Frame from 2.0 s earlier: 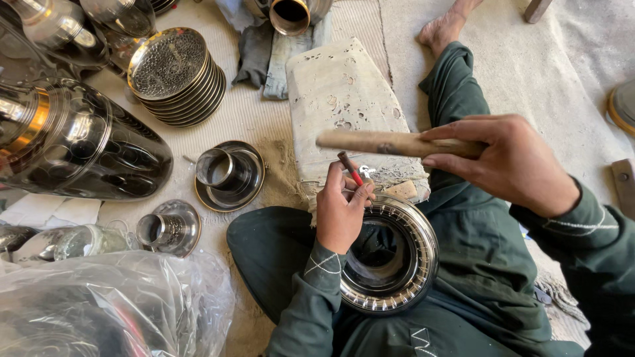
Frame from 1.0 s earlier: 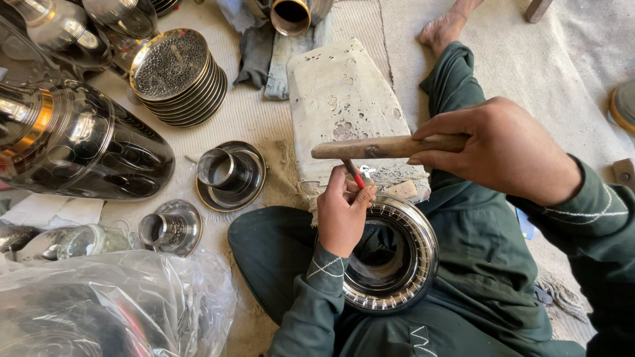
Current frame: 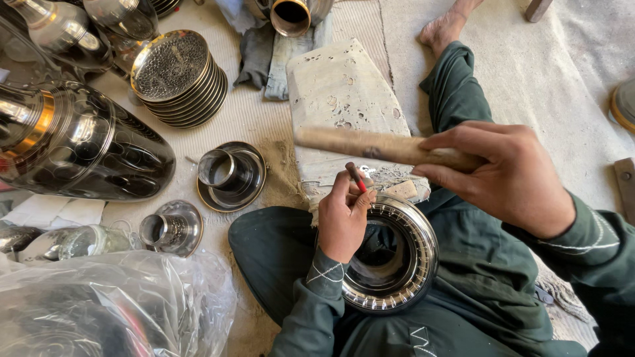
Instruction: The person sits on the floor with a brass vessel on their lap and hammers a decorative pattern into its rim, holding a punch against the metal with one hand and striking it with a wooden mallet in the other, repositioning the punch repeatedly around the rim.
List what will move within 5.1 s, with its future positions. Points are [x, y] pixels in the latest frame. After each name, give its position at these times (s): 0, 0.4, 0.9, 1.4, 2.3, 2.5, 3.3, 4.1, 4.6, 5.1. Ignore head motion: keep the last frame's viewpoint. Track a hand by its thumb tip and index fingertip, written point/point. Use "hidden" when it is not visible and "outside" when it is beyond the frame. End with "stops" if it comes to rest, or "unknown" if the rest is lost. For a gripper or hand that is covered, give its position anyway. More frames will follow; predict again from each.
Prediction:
flat wooden mallet stick: [392, 149] [394, 152] [399, 179] [403, 180] [405, 206] [406, 206] [442, 196] [416, 161] [409, 143] [405, 162]
metal punch with red band: [360, 183] [362, 189] [363, 193] [364, 195] [355, 215] [356, 215] [331, 192] [348, 175] [345, 177] [342, 180]
left hand: [375, 190]/[363, 178] [377, 195]/[364, 182] [376, 197]/[364, 191] [376, 199]/[364, 193] [375, 209]/[372, 196] [375, 208]/[373, 196] [349, 195]/[339, 187] [359, 188]/[355, 170] [356, 187]/[348, 174] [354, 189]/[345, 176]
right hand: [423, 177]/[428, 148] [426, 186]/[429, 157] [434, 203]/[439, 175] [440, 210]/[449, 184] [441, 238]/[458, 217] [443, 239]/[458, 218] [468, 234]/[488, 206] [445, 189]/[450, 164] [437, 172]/[444, 149] [429, 186]/[436, 163]

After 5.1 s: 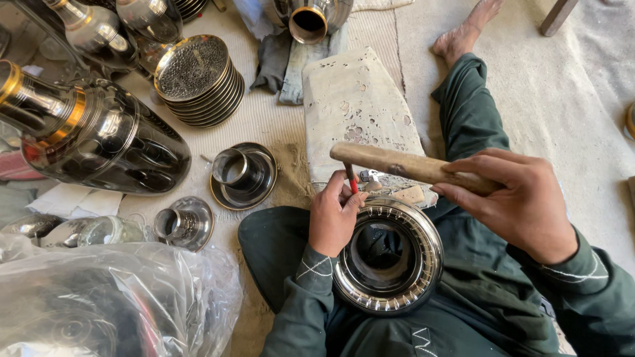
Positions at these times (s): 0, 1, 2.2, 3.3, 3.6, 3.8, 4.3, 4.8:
flat wooden mallet stick: [417, 168] [400, 205] [434, 169] [437, 172] [432, 181] [434, 180] [428, 192] [431, 196]
metal punch with red band: [353, 183] [354, 219] [365, 180] [359, 184] [361, 187] [361, 190] [359, 193] [358, 197]
left hand: [365, 192]/[356, 179] [369, 211]/[363, 206] [371, 195]/[372, 171] [368, 197]/[364, 178] [369, 199]/[364, 182] [369, 200]/[363, 182] [369, 204]/[362, 187] [369, 205]/[360, 189]
right hand: [440, 192]/[447, 170] [438, 236]/[455, 212] [457, 201]/[467, 181] [460, 206]/[473, 186] [463, 207]/[476, 187] [463, 210]/[477, 189] [458, 225]/[472, 204] [460, 232]/[477, 211]

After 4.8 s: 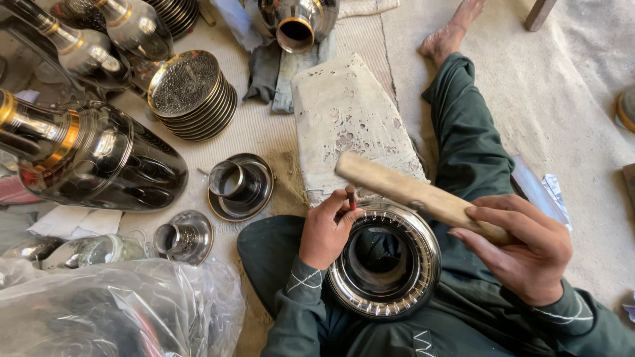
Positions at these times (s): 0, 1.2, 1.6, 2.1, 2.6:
flat wooden mallet stick: [423, 197] [412, 219] [416, 231] [411, 172] [364, 162]
metal punch with red band: [352, 202] [346, 222] [346, 234] [338, 195] [337, 194]
left hand: [364, 210]/[354, 194] [366, 215]/[359, 205] [362, 224]/[359, 214] [355, 199]/[340, 191] [354, 197]/[338, 193]
right hand: [453, 232]/[468, 210] [450, 252]/[465, 228] [448, 259]/[464, 237] [443, 201]/[453, 174] [380, 171]/[383, 149]

